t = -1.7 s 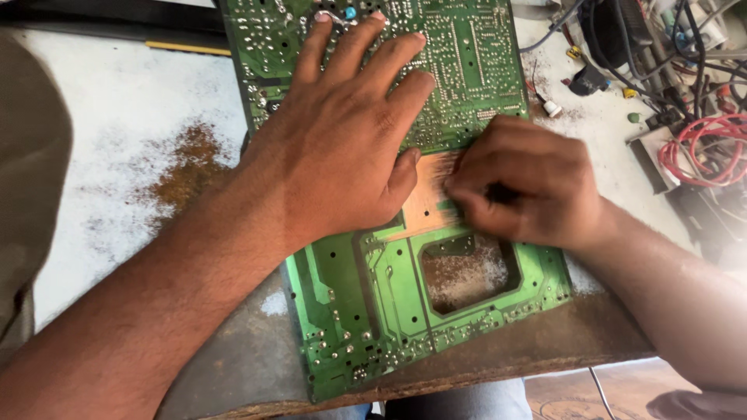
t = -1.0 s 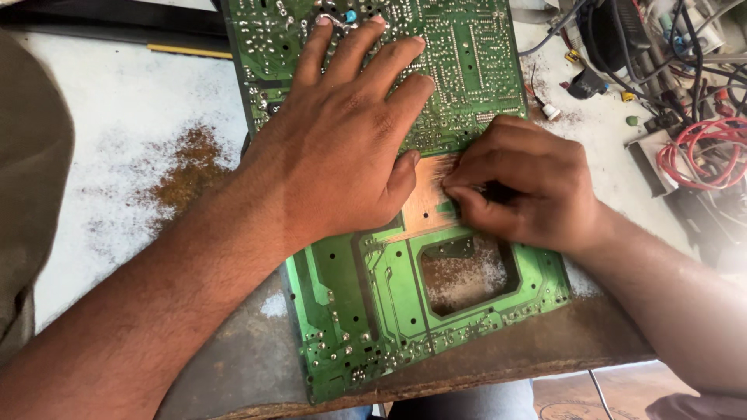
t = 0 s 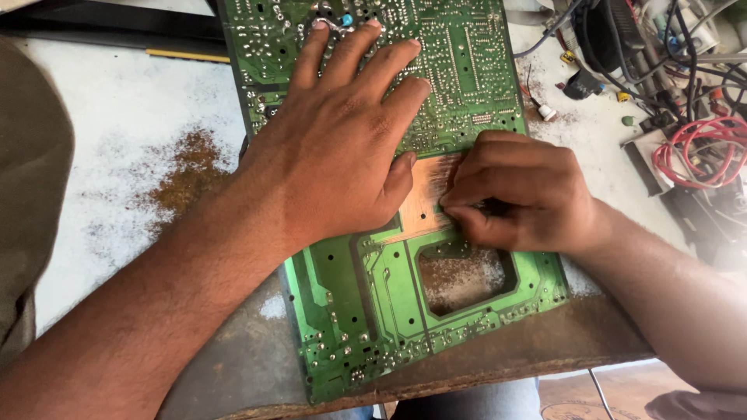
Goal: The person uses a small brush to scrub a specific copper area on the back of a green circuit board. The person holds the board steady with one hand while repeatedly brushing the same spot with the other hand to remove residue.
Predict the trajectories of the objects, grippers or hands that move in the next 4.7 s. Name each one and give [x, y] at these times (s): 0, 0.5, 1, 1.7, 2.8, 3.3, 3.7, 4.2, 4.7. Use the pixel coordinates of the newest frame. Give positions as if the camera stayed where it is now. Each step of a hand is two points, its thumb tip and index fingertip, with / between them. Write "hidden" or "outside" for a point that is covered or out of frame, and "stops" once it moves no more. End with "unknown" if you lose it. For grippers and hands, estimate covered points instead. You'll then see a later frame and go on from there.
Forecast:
small dark-bristled brush: [448, 188] [449, 184] [451, 181] [457, 181] [450, 174] [440, 186] [439, 189] [433, 195] [437, 196]
left hand: [400, 161]/[413, 81] [400, 160]/[413, 83] [400, 162]/[413, 82] [404, 158]/[414, 79] [416, 158]/[429, 107] [416, 155]/[422, 118] stops
right hand: [456, 201]/[456, 189] [458, 202]/[457, 189] [456, 199]/[458, 194] [462, 199]/[463, 188] [467, 189]/[460, 174] [452, 203]/[447, 188] [453, 210]/[445, 190] [452, 215]/[440, 199] [448, 216]/[441, 205]

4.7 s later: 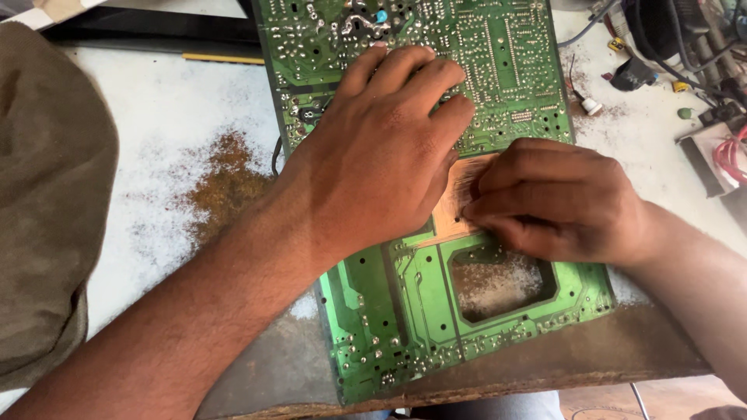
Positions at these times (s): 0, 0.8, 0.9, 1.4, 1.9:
small dark-bristled brush: [469, 197] [468, 197] [470, 199] [485, 191] [481, 197]
right hand: [481, 218]/[473, 206] [482, 217]/[474, 205] [484, 215]/[477, 206] [495, 208]/[494, 207] [492, 212]/[495, 208]

